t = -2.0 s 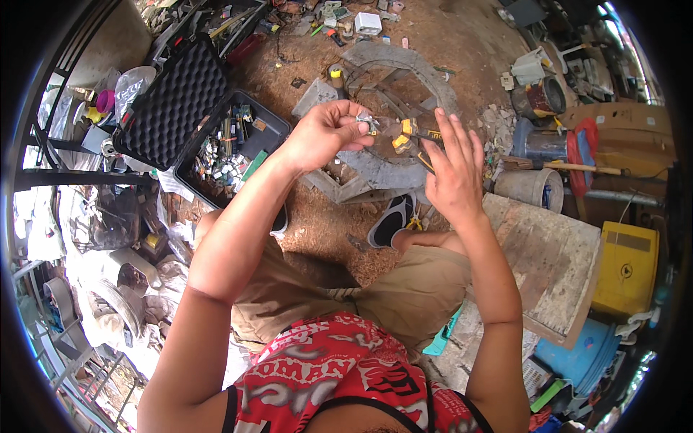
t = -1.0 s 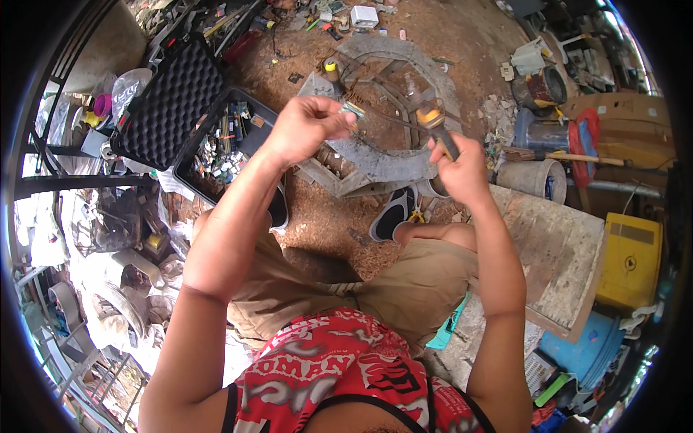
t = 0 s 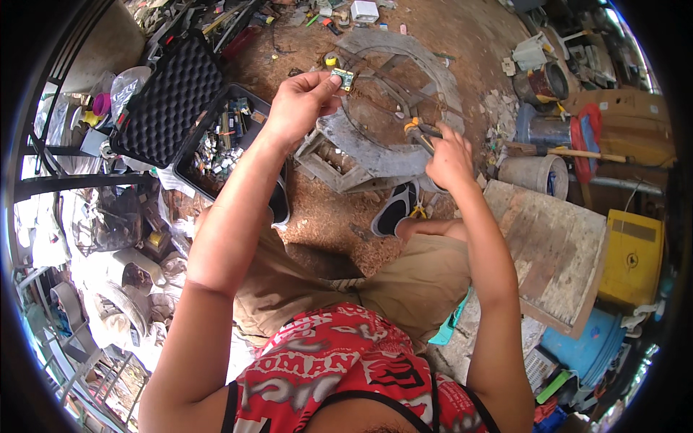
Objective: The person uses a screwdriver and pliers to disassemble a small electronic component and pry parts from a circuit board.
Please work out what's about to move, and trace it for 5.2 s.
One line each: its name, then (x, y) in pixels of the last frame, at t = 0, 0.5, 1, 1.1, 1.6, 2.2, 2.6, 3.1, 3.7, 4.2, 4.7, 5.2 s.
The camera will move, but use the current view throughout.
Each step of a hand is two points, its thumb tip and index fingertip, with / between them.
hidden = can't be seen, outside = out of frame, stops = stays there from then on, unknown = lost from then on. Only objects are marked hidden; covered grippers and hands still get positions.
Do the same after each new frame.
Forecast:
yellow and black pliers: (416, 128) (383, 148) (387, 151) stops
small green circuit board: (343, 79) (357, 85) (395, 137) (455, 143) hidden hidden hidden hidden hidden hidden hidden hidden
left hand: (338, 78)/(342, 85) (344, 84)/(352, 87) (388, 141)/(389, 139) (391, 146)/(391, 137) (374, 155)/(369, 141) (351, 202)/(350, 187) (344, 222)/(343, 206) (336, 241)/(337, 220) (196, 184)/(194, 183) (204, 168)/(196, 163) (198, 167)/(193, 159) (198, 165)/(195, 160)
right hand: (432, 157)/(432, 145) (389, 176)/(395, 157) (400, 143)/(398, 133) (460, 144)/(458, 136) (570, 249)/(584, 240) (576, 266)/(585, 251) (579, 275)/(589, 258) (595, 308)/(609, 293) (492, 246)/(517, 227) (483, 232)/(504, 211) (481, 230)/(500, 209) (479, 228)/(499, 208)

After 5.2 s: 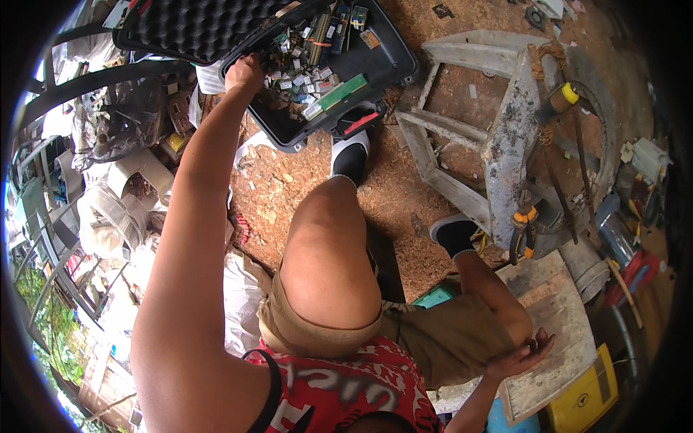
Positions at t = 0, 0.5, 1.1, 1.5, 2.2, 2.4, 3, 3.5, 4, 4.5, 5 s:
small silver-cased electronic component: hidden hidden (454, 80) (515, 108) (503, 95) (499, 101) (498, 92) (491, 96) (489, 93) (489, 93) (489, 86)
small circuit piece with white and orange parts: hidden hidden (542, 335) (538, 150) (525, 128) (522, 124) (522, 116) (519, 117) (520, 118) (517, 111) (523, 107)
left hand: (259, 66)/(257, 57) (256, 67)/(252, 62) (454, 100)/(455, 76) (508, 121)/(510, 89) (496, 94)/(489, 84) (493, 99)/(488, 90) (492, 94)/(487, 85) (487, 96)/(482, 87) (485, 92)/(480, 85) stops
right hand: (530, 350)/(553, 336) (529, 350)/(553, 336) (530, 325)/(561, 315) (524, 151)/(541, 127) (512, 126)/(525, 111) (511, 124)/(524, 108) (516, 120)/(522, 106) (515, 120)/(518, 101) (510, 117)/(515, 103) (508, 111)/(516, 106) (519, 108)/(523, 105)

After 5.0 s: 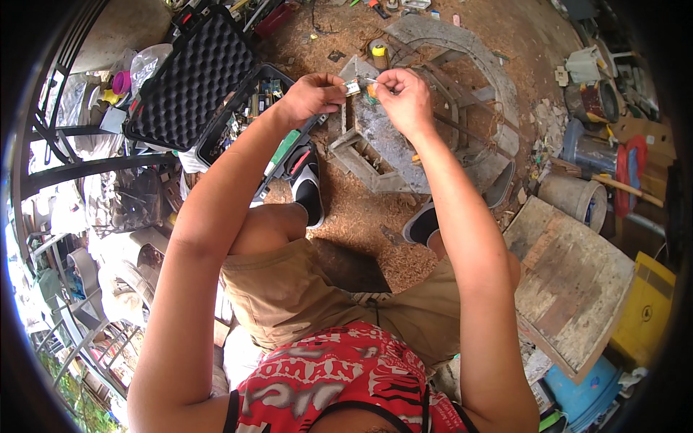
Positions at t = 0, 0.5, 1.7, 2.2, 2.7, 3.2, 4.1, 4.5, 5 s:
small silver-cased electronic component: (351, 88) (349, 77) (435, 117) (432, 113) (435, 105) (422, 122) (382, 72) (391, 72) (425, 113)
small circuit piece with white and orange parts: (371, 84) (383, 95) stops
yellow and black screwdriver: (380, 57) (380, 57) (380, 57) (380, 57) (380, 57) (380, 57) (397, 36) (576, 103) (462, 109)
left hand: (346, 90)/(345, 89) (342, 77)/(342, 77) (429, 115)/(429, 93) (420, 136)/(420, 97) (422, 114)/(423, 89) (412, 128)/(411, 115) (370, 79)/(367, 67) (378, 77)/(372, 69) (413, 117)/(416, 98)
right hand: (376, 88)/(379, 84) (402, 107)/(404, 96) (443, 120)/(447, 112) (434, 130)/(439, 114) (449, 114)/(442, 99) (445, 112)/(432, 109) (387, 53)/(399, 43) (550, 89)/(557, 76) (430, 127)/(440, 110)

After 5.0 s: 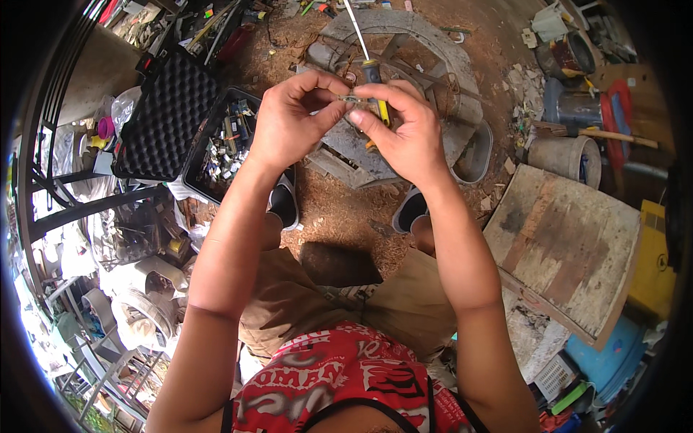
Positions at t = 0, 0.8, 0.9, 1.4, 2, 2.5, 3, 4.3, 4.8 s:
small silver-cased electronic component: (351, 100) (337, 88) (323, 79) (289, 61) (290, 60) (295, 61) (289, 57) (298, 91) (297, 75)
yellow and black screwdriver: (376, 84) (378, 79) (382, 75) (406, 131) (396, 131) (393, 138) (362, 135) (369, 131) (374, 130)
left hand: (343, 106)/(342, 88) (313, 78)/(350, 75) (295, 72)/(331, 67) (255, 57)/(295, 47) (256, 57)/(295, 45) (268, 55)/(296, 43) (279, 57)/(289, 42) (301, 84)/(306, 80) (272, 68)/(315, 57)
right hand: (356, 111)/(363, 92) (359, 98)/(357, 83) (372, 100)/(366, 81) (409, 140)/(408, 103) (401, 134)/(403, 108) (390, 138)/(382, 105) (358, 141)/(347, 104) (372, 146)/(359, 118) (377, 143)/(364, 107)

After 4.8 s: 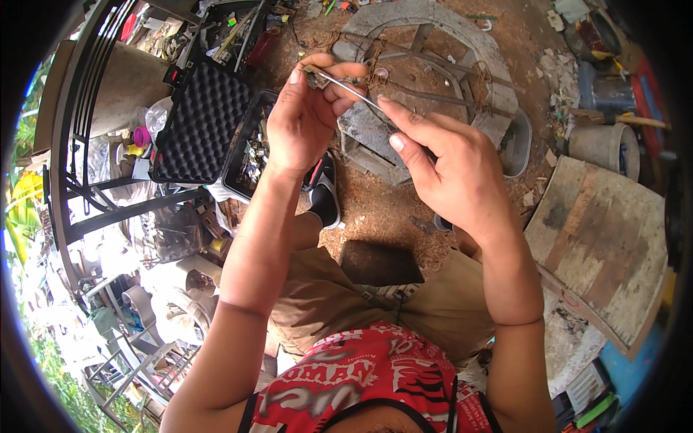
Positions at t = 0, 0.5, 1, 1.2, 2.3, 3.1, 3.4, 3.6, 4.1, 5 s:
small silver-cased electronic component: (315, 76) (318, 72) (315, 76) (319, 78) (311, 75) (327, 89) (334, 93) (329, 86) (315, 79) (317, 78)
yellow and black screwdriver: (394, 126) (389, 119) (382, 116) (383, 120) (375, 108) (386, 123) (402, 124) (392, 118) (382, 115) (377, 107)
left hand: (289, 72)/(331, 56) (309, 74)/(336, 54) (317, 78)/(330, 56) (316, 83)/(334, 60) (315, 75)/(327, 61) (332, 87)/(339, 85) (337, 98)/(344, 86) (337, 89)/(340, 78) (334, 79)/(332, 57) (331, 74)/(328, 51)
right hand: (403, 138)/(385, 102) (402, 140)/(383, 103) (392, 141)/(373, 102) (395, 146)/(373, 105) (388, 130)/(366, 93) (392, 136)/(377, 111) (406, 129)/(389, 112) (398, 128)/(382, 106) (389, 139)/(375, 103) (395, 138)/(365, 93)

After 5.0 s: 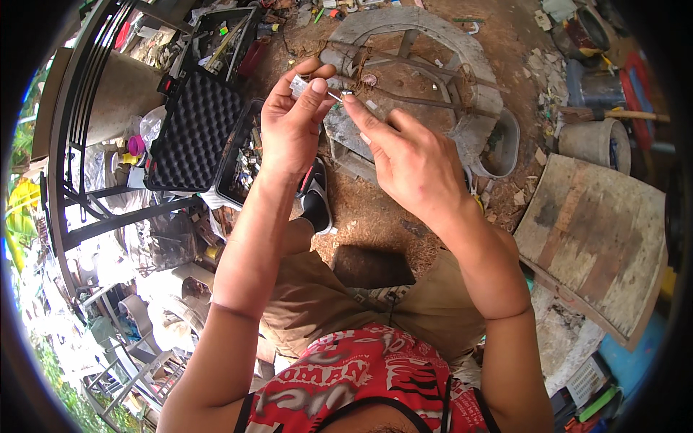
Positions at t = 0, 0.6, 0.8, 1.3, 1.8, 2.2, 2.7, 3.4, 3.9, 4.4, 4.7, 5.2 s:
small silver-cased electronic component: (302, 87) (298, 89) (306, 94) (304, 87) (303, 89) (310, 93) (313, 96) (320, 90) (251, 85) (251, 72) (251, 72) (278, 69)
yellow and black screwdriver: (358, 113) (352, 121) (362, 123) (364, 114) (364, 125) (361, 124) (373, 122) (408, 112) (417, 116) (409, 105) (409, 95) (377, 103)
left hand: (315, 83)/(313, 61) (309, 85)/(316, 88) (314, 93)/(318, 94) (323, 90)/(322, 69) (321, 99)/(316, 71) (326, 99)/(319, 86) (324, 98)/(329, 85) (295, 92)/(346, 68) (245, 84)/(262, 63) (247, 75)/(258, 56) (248, 75)/(257, 56) (278, 71)/(286, 52)
right hand: (377, 141)/(347, 99) (378, 147)/(347, 107) (380, 146)/(357, 112) (387, 138)/(358, 98) (380, 148)/(357, 111) (377, 144)/(358, 113) (388, 136)/(366, 108) (382, 111)/(385, 86) (411, 120)/(406, 103) (409, 109)/(400, 101) (411, 104)/(399, 94) (411, 150)/(416, 102)

